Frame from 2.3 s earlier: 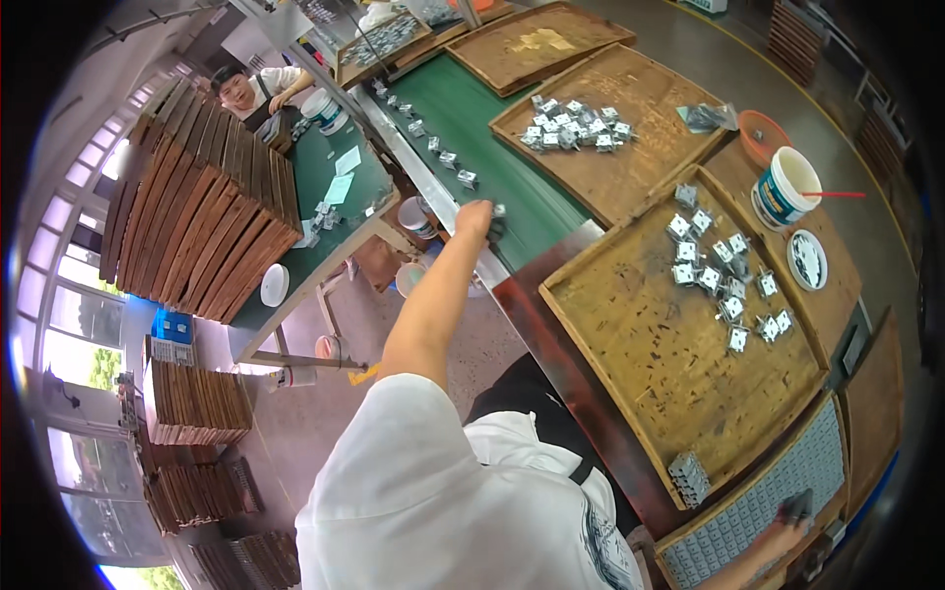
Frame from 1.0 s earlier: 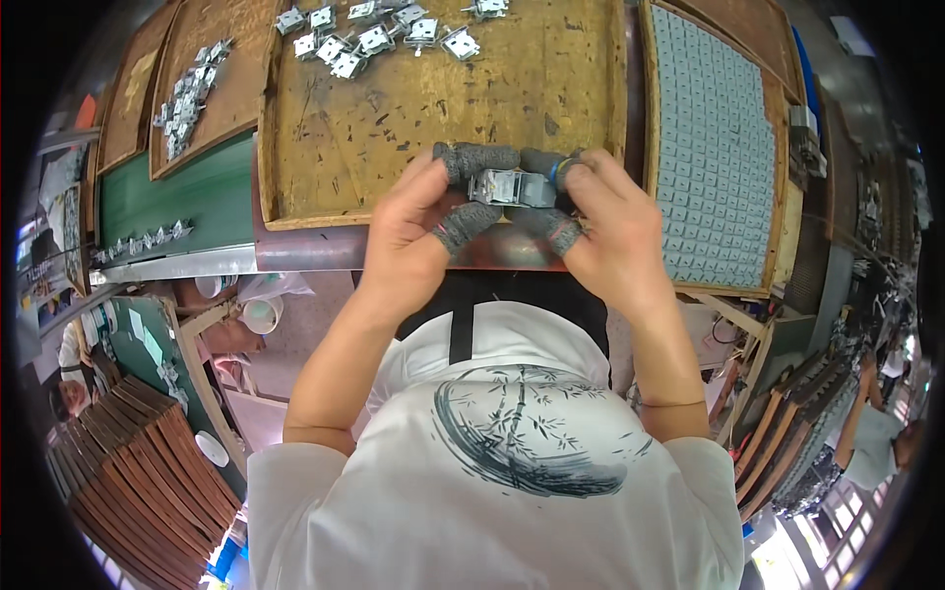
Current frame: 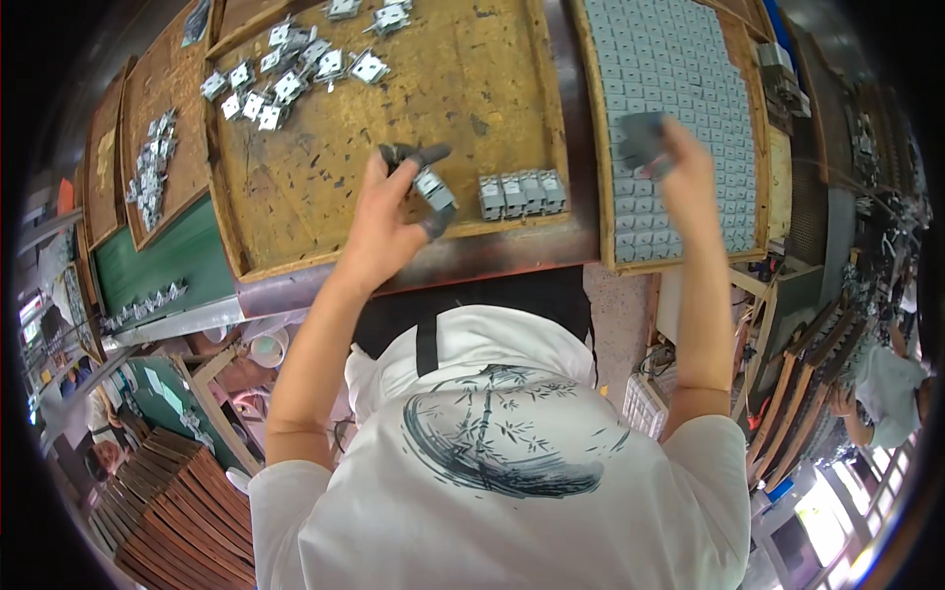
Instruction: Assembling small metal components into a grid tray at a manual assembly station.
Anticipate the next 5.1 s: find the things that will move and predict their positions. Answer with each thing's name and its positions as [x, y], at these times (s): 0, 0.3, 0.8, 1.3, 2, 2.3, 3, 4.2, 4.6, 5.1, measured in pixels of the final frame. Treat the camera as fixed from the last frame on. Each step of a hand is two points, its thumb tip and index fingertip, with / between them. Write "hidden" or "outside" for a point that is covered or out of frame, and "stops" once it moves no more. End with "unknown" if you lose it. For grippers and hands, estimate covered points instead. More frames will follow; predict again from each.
silver metal mechanism: [430, 186] [477, 182] [475, 207] stops
gray metal cover: [436, 193] [479, 186] [476, 212] stops
silver metal mechanism: [369, 68] [369, 68] [369, 68] [373, 82] [386, 227] [419, 242] [450, 223] [452, 210] stops
gray metal cover: hidden hidden [737, 83] [692, 111] [463, 214] [464, 229] [460, 223] [453, 215] stops
gray metal cover: hidden hidden hidden hidden hidden hidden hidden [736, 85] [668, 62] [395, 214]
left hand: [445, 212]/[452, 159] [458, 222]/[467, 181] [371, 142]/[348, 115] [369, 109]/[364, 82] [402, 239]/[394, 191] [423, 259]/[428, 211] [455, 253]/[443, 175] [342, 251]/[329, 218] [330, 252]/[307, 224] [403, 244]/[377, 213]
right hand: [632, 145]/[625, 125] [744, 92]/[739, 82] [739, 77]/[745, 77] [693, 102]/[689, 84] [467, 230]/[470, 193] [482, 248]/[482, 225] [464, 248]/[475, 207] [735, 80]/[744, 83] [657, 70]/[661, 39] [387, 236]/[387, 175]

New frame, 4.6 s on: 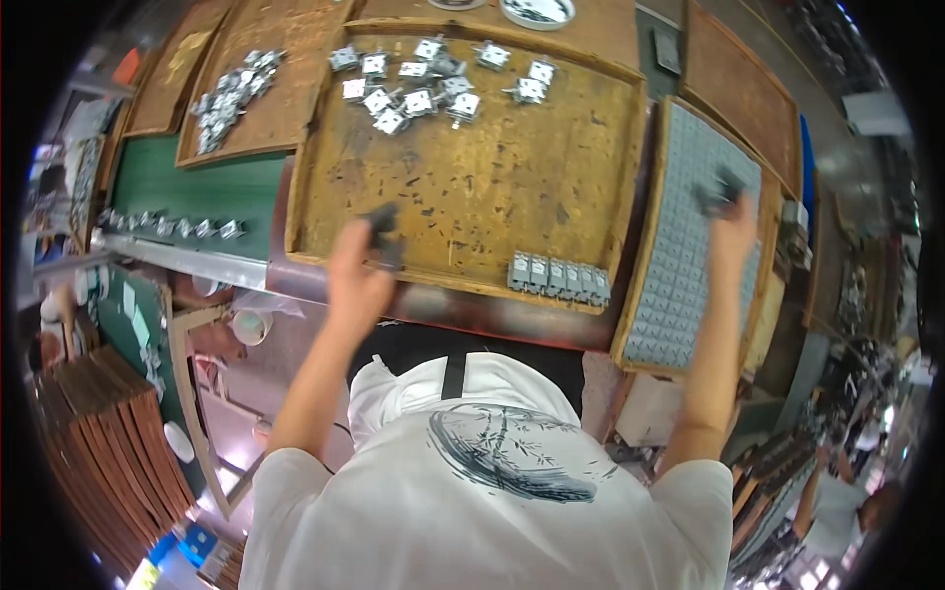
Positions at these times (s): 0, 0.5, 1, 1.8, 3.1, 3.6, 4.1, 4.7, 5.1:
silver metal mechanism: [230, 229] [230, 229] [230, 229] [397, 259] [529, 276] [486, 227] [499, 258] stops
gray metal cover: [718, 196] [470, 245] [500, 267] [481, 268] [534, 280] [487, 233] [499, 263] stops
gray metal cover: hidden hidden hidden hidden hidden hidden [740, 210] [770, 251] [710, 270]
left hand: [394, 248]/[387, 213] [473, 268]/[468, 232] [276, 236]/[261, 216] [409, 269]/[406, 220] [527, 310]/[539, 236] [481, 249]/[498, 207] [446, 277]/[463, 210] [424, 298]/[437, 273] [237, 236]/[229, 231]
right hand: [707, 200]/[719, 177] [471, 255]/[488, 205] [516, 266]/[516, 237] [486, 282]/[495, 246] [514, 306]/[538, 277] [717, 255]/[710, 248] [746, 212]/[748, 214] [770, 247]/[774, 239] [709, 269]/[713, 251]

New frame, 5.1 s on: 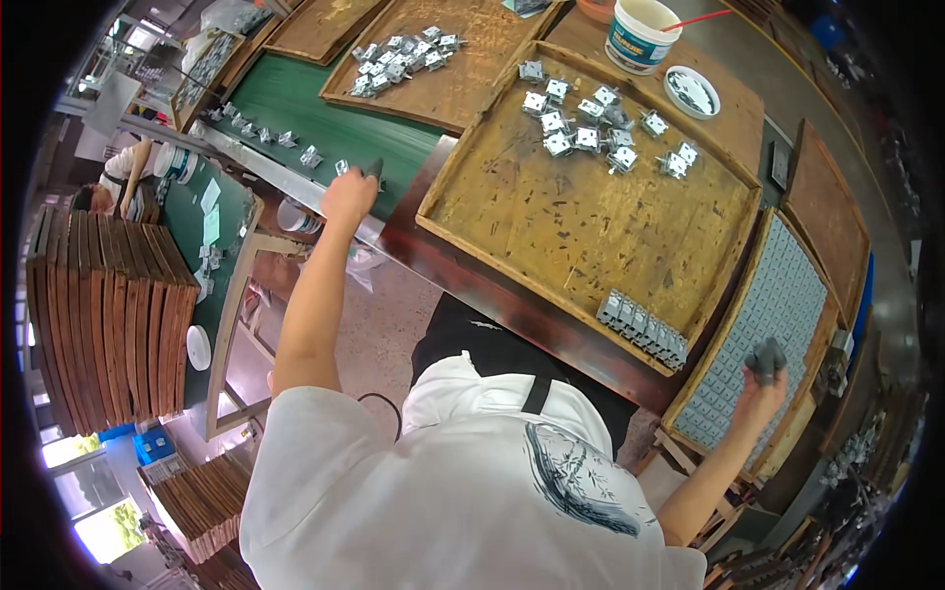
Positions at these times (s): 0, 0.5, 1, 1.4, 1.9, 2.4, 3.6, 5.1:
silver metal mechanism: [344, 168] [564, 234] [633, 292] [642, 294] [574, 222] [565, 270] hidden [602, 275]
gray metal cover: [765, 360] [631, 297] [633, 299] [634, 299] [564, 228] [559, 274] hidden [602, 278]
silver metal mechanism: [312, 156] [312, 156] [312, 156] [312, 156] [312, 156] [312, 156] [639, 264] [554, 235]
gray metal cover: hidden hidden hidden hidden hidden [797, 342] [653, 288] [559, 241]
left hand: [363, 176]/[355, 169] [546, 243]/[558, 208] [612, 309]/[636, 277] [620, 313]/[659, 266] [561, 241]/[585, 215] [539, 277]/[570, 256] [598, 282]/[614, 246] [518, 241]/[545, 221]
right hand: [764, 358]/[771, 345] [629, 312]/[639, 288] [639, 314]/[654, 299] [624, 314]/[643, 297] [768, 327]/[771, 329] [799, 339]/[803, 340] [637, 308]/[656, 288] [798, 350]/[797, 355]

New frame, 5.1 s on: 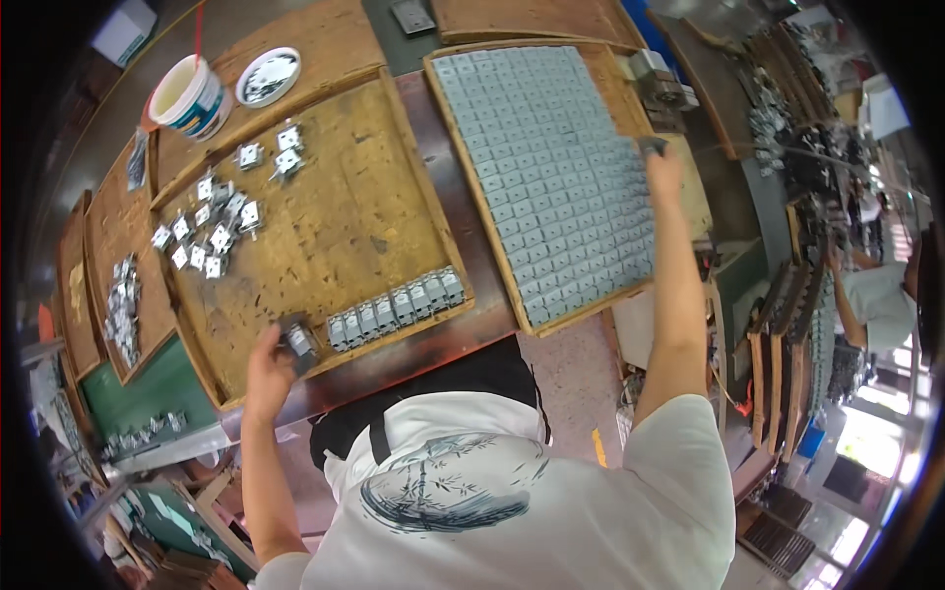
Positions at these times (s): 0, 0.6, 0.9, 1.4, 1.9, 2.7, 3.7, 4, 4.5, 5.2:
silver metal mechanism: [298, 341] [340, 338] stops
gray metal cover: [301, 347] [339, 344] stops
silver metal mechanism: [213, 267] [213, 267] [213, 267] [239, 298] [259, 292] [337, 361] [287, 321] [301, 348] [329, 347] [329, 347]
gray metal cover: hidden [686, 155] [651, 168] [538, 259] [443, 312] [354, 354] [293, 328] [303, 354] [329, 352] [329, 352]
silver metal mechanism: [176, 420] [176, 420] [176, 420] [176, 420] [176, 420] [176, 420] [176, 420] [176, 420] [197, 415] [253, 400]
gray metal cover: hidden hidden hidden hidden hidden hidden hidden [653, 159] [685, 172] [396, 333]
left hand: [302, 350]/[302, 315] [329, 355]/[339, 307] [249, 284]/[229, 263] [253, 293]/[238, 274] [284, 283]/[262, 266] [372, 359]/[355, 316] [300, 336]/[290, 294] [290, 360]/[301, 324] [205, 374]/[190, 369] [278, 386]/[261, 356]
right hand: [653, 146]/[658, 148] [678, 151]/[683, 149] [653, 167]/[649, 152] [539, 253]/[534, 232] [444, 294]/[442, 270] [398, 339]/[392, 324] [610, 160]/[614, 150] [653, 156]/[661, 156] [682, 168]/[677, 156] [380, 364]/[376, 334]

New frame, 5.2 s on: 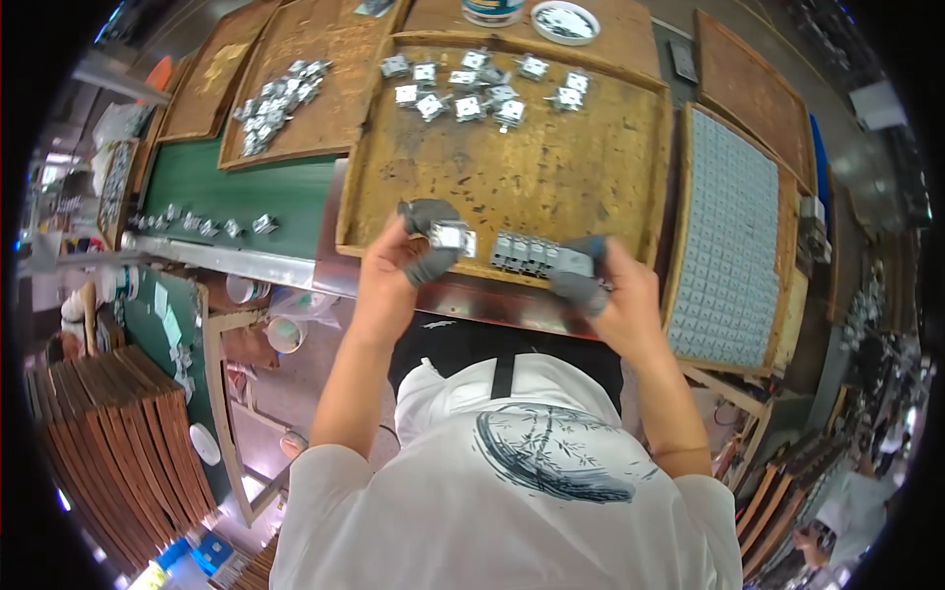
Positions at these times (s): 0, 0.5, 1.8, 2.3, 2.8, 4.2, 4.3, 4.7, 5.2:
silver metal mechanism: [450, 237] [553, 259] [432, 212] [479, 238] [478, 246] stops
gray metal cover: [573, 264] [585, 265] [441, 218] [480, 241] [479, 250] stops
silver metal mechanism: [468, 108] [468, 108] [468, 108] [468, 108] [462, 114] [572, 230] [613, 225] [615, 210] [612, 241]
gray metal cover: hidden hidden hidden [779, 274] [748, 264] [599, 244] [633, 236] [611, 216] [606, 246]
left hand: [445, 249]/[442, 213] [539, 280]/[548, 248] [414, 228]/[421, 198] [450, 247]/[469, 216] [453, 149]/[463, 120] [549, 246]/[564, 212] [572, 242]/[588, 212] [569, 214]/[574, 185] [574, 253]/[580, 189]
right hand: [567, 277]/[573, 251] [580, 286]/[595, 267] [774, 238]/[777, 239] [777, 268]/[778, 269] [751, 259]/[751, 250] [595, 260]/[613, 239] [615, 258]/[630, 241] [594, 233]/[602, 220] [576, 249]/[584, 230]

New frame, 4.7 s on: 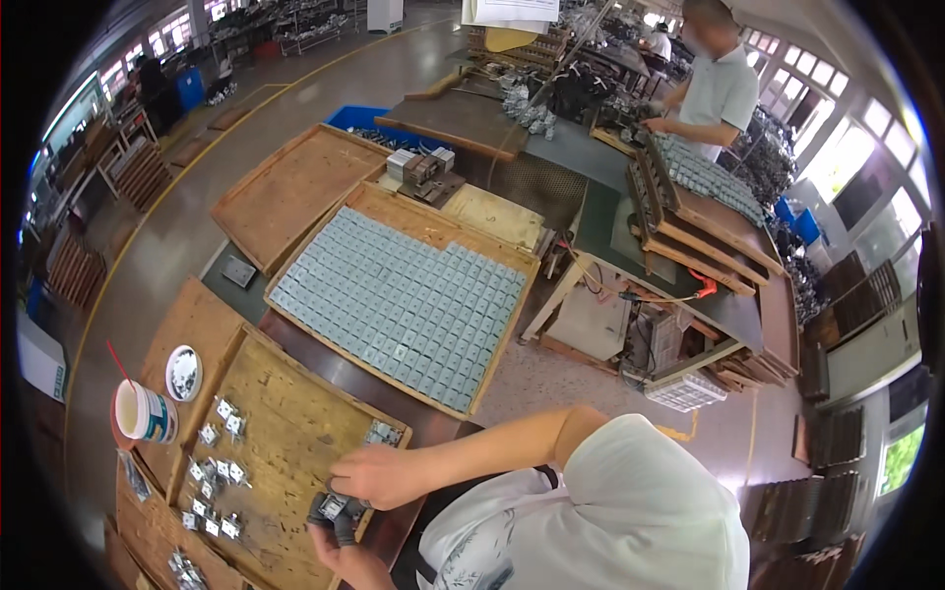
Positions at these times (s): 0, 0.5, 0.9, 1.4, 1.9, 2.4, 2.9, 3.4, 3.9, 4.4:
silver metal mechanism: [332, 507] [357, 520] [347, 504] outside [355, 577] stops
gray metal cover: [338, 509] [362, 522] [352, 507] outside [358, 580] stops
silver metal mechanism: outside outside outside outside outside outside outside outside outside [344, 572]
gray metal cover: hidden hidden hidden [492, 245] [472, 248] [421, 355] [421, 383] [388, 455] [371, 558] [366, 536]
left hand: [341, 515]/[320, 497] [374, 519]/[321, 501] [371, 520]/[330, 494] outside outside/[342, 561] [367, 588]/[352, 558] outside outside [371, 585]/[342, 569] [378, 555]/[351, 538]
right hand: [362, 496]/[352, 489] [372, 517]/[360, 499] [389, 456]/[375, 444] [478, 249]/[479, 241] [466, 247]/[467, 239] [415, 360]/[402, 346] [414, 386]/[401, 374] [383, 463]/[365, 448] [385, 558]/[367, 542] [390, 531]/[373, 524]

